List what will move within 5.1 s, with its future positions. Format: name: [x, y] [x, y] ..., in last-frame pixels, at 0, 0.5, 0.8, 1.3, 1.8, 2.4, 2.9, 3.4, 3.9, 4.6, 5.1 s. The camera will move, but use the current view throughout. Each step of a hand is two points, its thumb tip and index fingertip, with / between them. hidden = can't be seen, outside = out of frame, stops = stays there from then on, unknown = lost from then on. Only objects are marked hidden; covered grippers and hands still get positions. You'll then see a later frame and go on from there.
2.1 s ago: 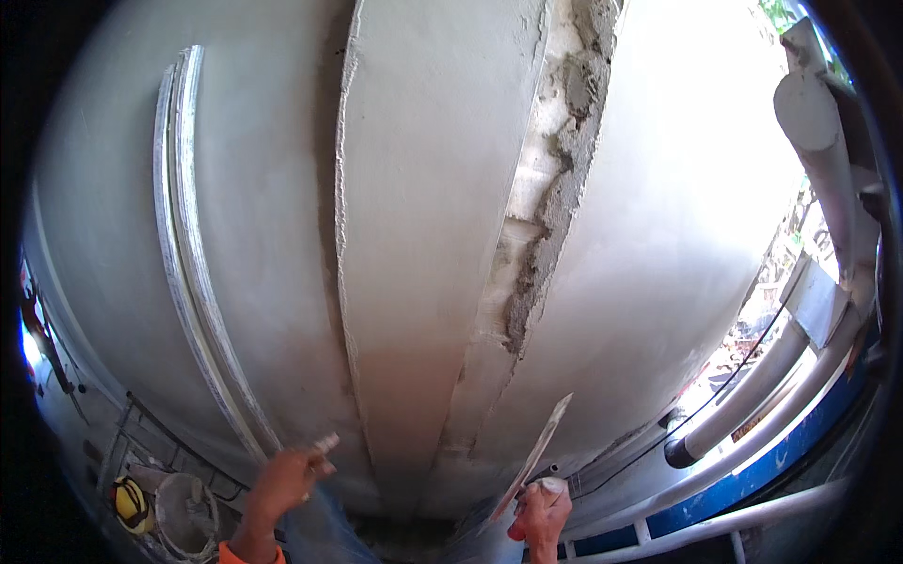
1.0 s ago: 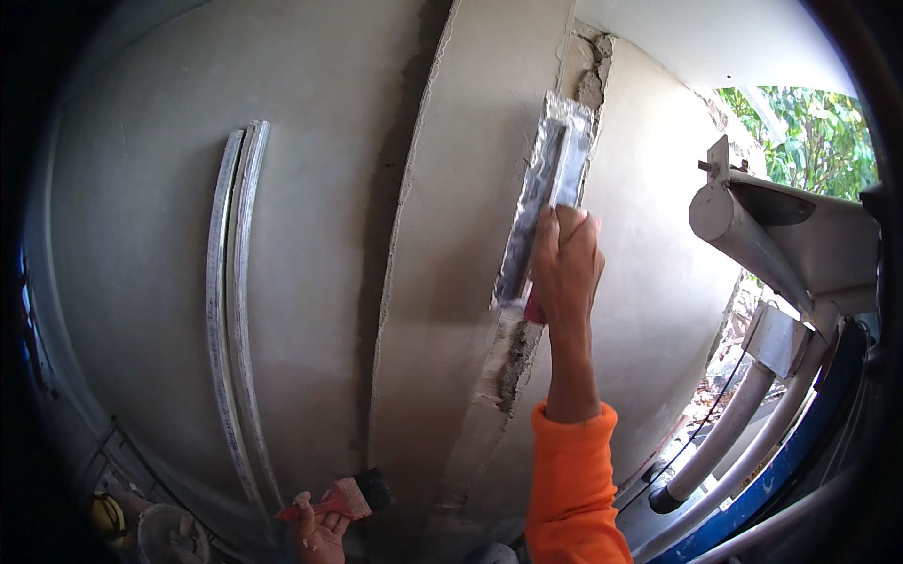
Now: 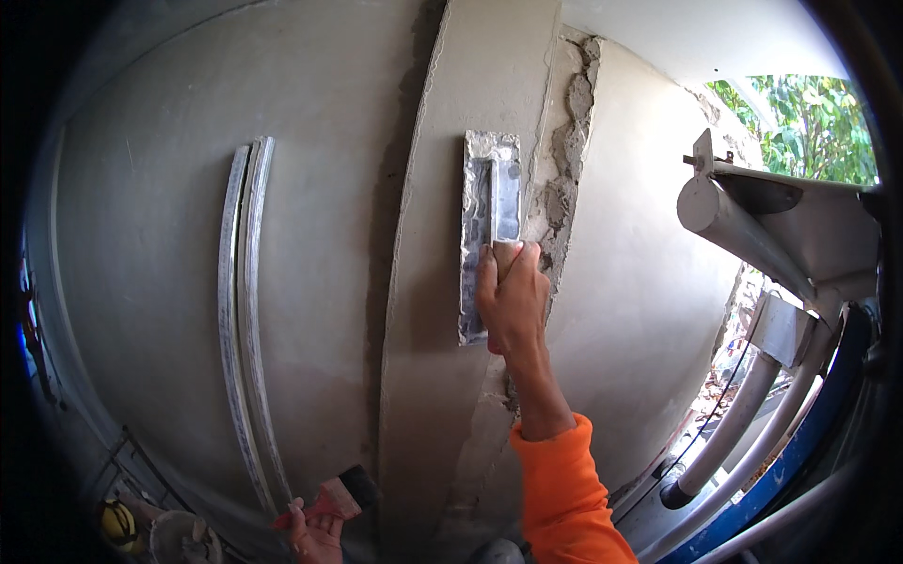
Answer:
steel finishing trowel with red handle: [491, 237] [483, 221] [541, 130] [541, 105] [520, 146] [480, 241] [467, 257] [476, 269] [498, 268] [483, 437] [533, 198]
paintbrush with red handle: [333, 498] [335, 502] [325, 500] [329, 501] [327, 504] [338, 507] [339, 509] [337, 505] [331, 498] [438, 450] [411, 514]
left hand: [289, 511]/[300, 496] [293, 513]/[306, 502] [287, 510]/[302, 502] [291, 510]/[309, 501] [287, 514]/[307, 508] [298, 513]/[316, 506] [297, 515]/[325, 513] [294, 517]/[305, 507] [294, 513]/[301, 506] [421, 498]/[429, 500] [401, 535]/[406, 534]
right hand: [492, 247]/[515, 253] [488, 227]/[508, 235] [542, 118]/[559, 134] [542, 83]/[546, 95] [520, 128]/[527, 137] [471, 248]/[493, 254] [468, 272]/[488, 278] [474, 288]/[498, 292] [485, 292]/[510, 298] [511, 451]/[485, 454] [537, 198]/[552, 214]

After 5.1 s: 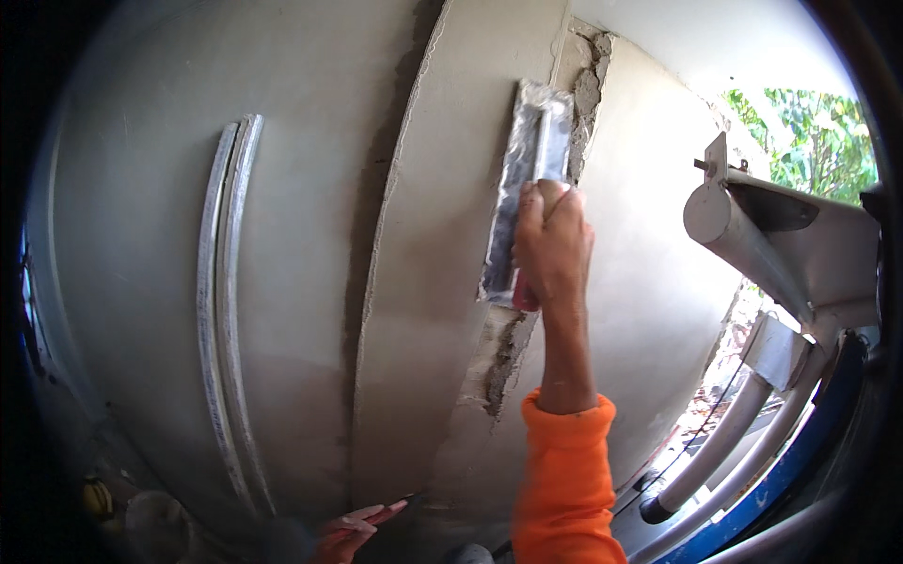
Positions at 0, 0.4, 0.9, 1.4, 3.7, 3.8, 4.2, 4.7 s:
steel finishing trowel with red handle: [528, 193] [518, 202] [515, 207] [510, 226] [518, 121] [507, 127] [505, 138] [517, 157]
paintbrush with red handle: [378, 516] [345, 515] [330, 505] [334, 503] [362, 513] [363, 514] stops
left hand: [368, 537]/[372, 536] [335, 525]/[333, 521] [313, 515]/[308, 508] [314, 513]/[307, 504] [353, 533]/[357, 532] [354, 533]/[359, 530] [358, 532]/[365, 527] [359, 541]/[364, 534]
right hand: [532, 194]/[547, 212] [519, 202]/[537, 220] [520, 205]/[536, 224] [509, 237]/[529, 254] [520, 104]/[527, 128] [512, 108]/[522, 133] [517, 110]/[535, 134] [529, 130]/[535, 148]

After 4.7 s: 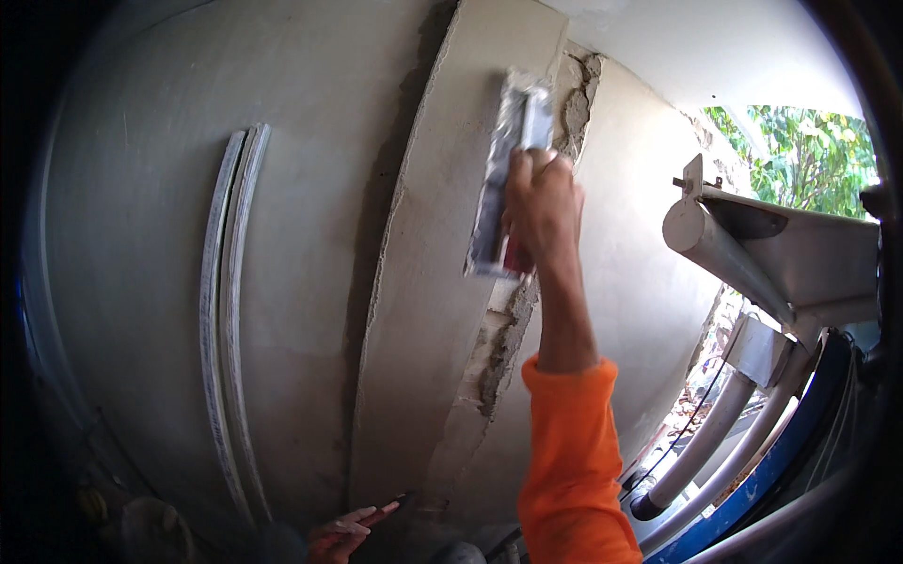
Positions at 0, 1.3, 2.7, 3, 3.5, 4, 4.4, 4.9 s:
steel finishing trowel with red handle: [512, 173] [499, 216] [485, 276] [483, 295] [449, 401] [529, 292] [487, 225] [522, 189]
paintbrush with red handle: [371, 517] [360, 516] [346, 513] [347, 515] [331, 457] [419, 510] [379, 506] [369, 512]
left hand: [366, 538]/[372, 531] [347, 530]/[353, 522] [335, 524]/[336, 523] [335, 525]/[336, 523] [326, 485]/[325, 482] [405, 550]/[412, 556] [376, 537]/[377, 537] [367, 535]/[367, 532]
right hand: [525, 149]/[529, 165] [509, 186]/[523, 207] [473, 291]/[492, 304] [477, 303]/[499, 316] [451, 433]/[455, 432] [564, 311]/[543, 321] [487, 228]/[508, 245] [528, 173]/[539, 196]

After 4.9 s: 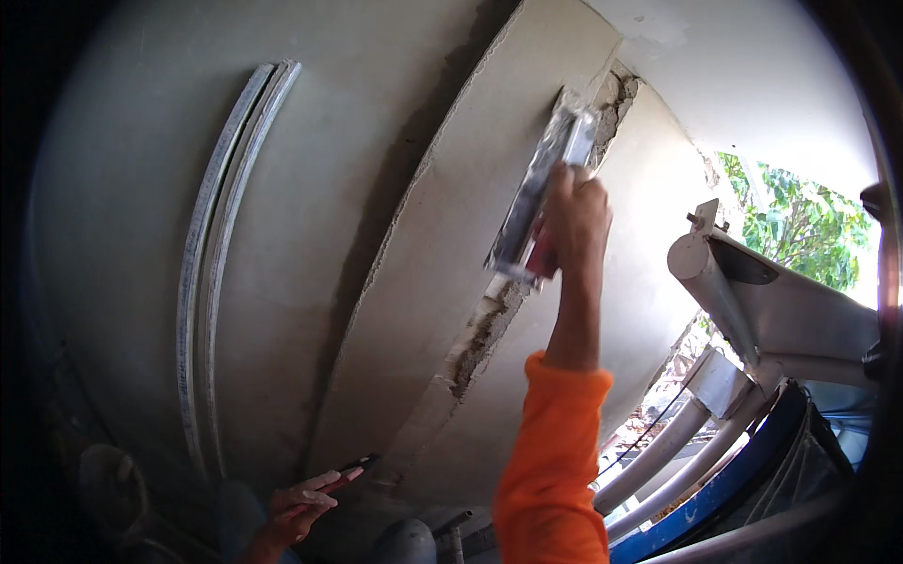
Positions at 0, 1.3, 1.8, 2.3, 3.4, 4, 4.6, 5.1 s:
steel finishing trowel with red handle: [545, 186] [458, 335] [508, 355] [576, 113] [576, 97] [572, 105] [386, 455] [511, 321]
paintbrush with red handle: [336, 482] [304, 445] [405, 484] [322, 465] [294, 470] [296, 472] [370, 376] [410, 439]
left hand: [332, 506]/[332, 503] [288, 464]/[284, 457] [380, 522]/[395, 514] [306, 490]/[312, 490] [287, 476]/[292, 474] [287, 475]/[292, 473] [336, 452]/[340, 448] [378, 475]/[383, 482]
right hand: [556, 173]/[558, 196] [443, 358]/[460, 363] [522, 373]/[511, 375] [598, 88]/[588, 113] [602, 66]/[589, 93] [595, 76]/[580, 92] [446, 426]/[398, 435] [556, 341]/[516, 332]

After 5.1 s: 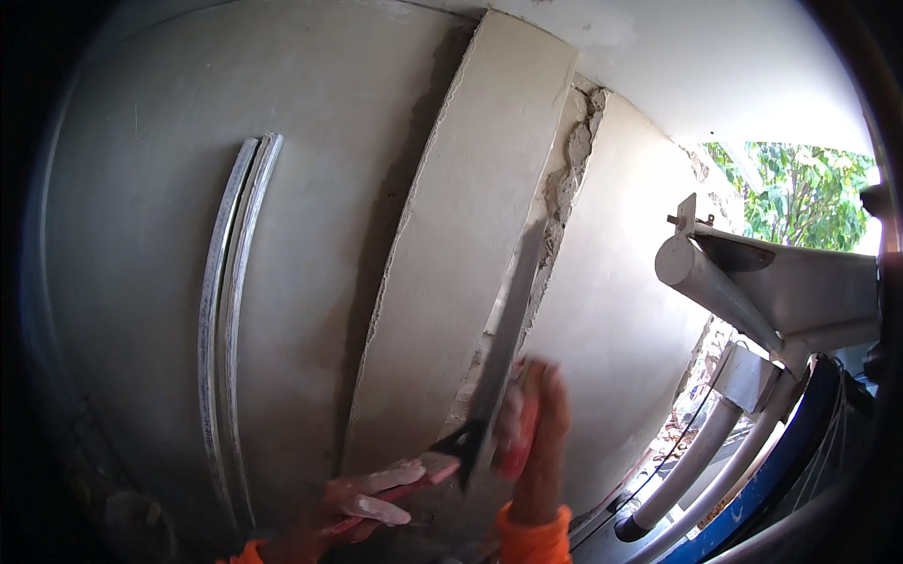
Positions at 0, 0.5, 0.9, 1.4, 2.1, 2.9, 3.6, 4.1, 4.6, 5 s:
steel finishing trowel with red handle: [505, 355] [542, 131] [543, 128] [534, 131] [547, 140] [512, 208] [547, 165] [532, 192] [482, 278] [391, 509]
paintbrush with red handle: [418, 477] [351, 512] [309, 523] [296, 522] [309, 521] [318, 525] [324, 521] [321, 522] [302, 517] [342, 448]
left hand: [389, 511]/[393, 517] [336, 535]/[342, 532] [307, 521]/[315, 515] [297, 517]/[303, 511] [306, 517]/[312, 512] [315, 517]/[319, 513] [320, 517]/[324, 513] [317, 518]/[320, 514] [288, 512]/[289, 508] [331, 494]/[335, 487]
right hand: [552, 369]/[513, 365] [553, 103]/[547, 123] [555, 97]/[546, 121] [548, 99]/[542, 122] [563, 102]/[561, 131] [536, 172]/[534, 199] [562, 123]/[553, 154] [552, 147]/[546, 185] [481, 272]/[498, 287] [432, 505]/[398, 515]

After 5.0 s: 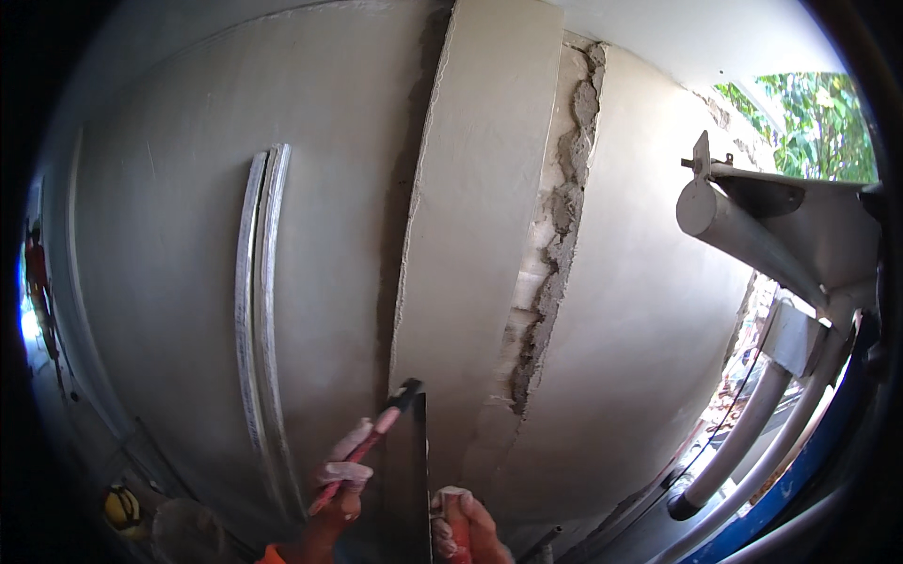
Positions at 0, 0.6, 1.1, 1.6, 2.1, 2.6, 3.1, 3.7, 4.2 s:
steel finishing trowel with red handle: [427, 493] [556, 115] [521, 185] [552, 105] [475, 366] [530, 403] [577, 133] [574, 91] [568, 83]
paintbrush with red handle: [374, 434] [415, 518] [361, 524] [355, 514] [358, 492] [444, 519] [370, 531] [306, 541] [301, 543]
left hand: [364, 480]/[367, 473] [395, 542]/[411, 538] [351, 532]/[361, 528] [346, 527]/[352, 522] [338, 508]/[340, 501] [411, 552]/[432, 549] [358, 549]/[368, 544] [302, 558]/[305, 549] outside/[293, 555]
right hand: [469, 488]/[435, 499] [559, 87]/[561, 114] [535, 143]/[544, 169] [558, 66]/[560, 93] [463, 394]/[483, 392] [546, 424]/[539, 419] [600, 117]/[600, 123] [592, 75]/[587, 94] [589, 69]/[582, 89]

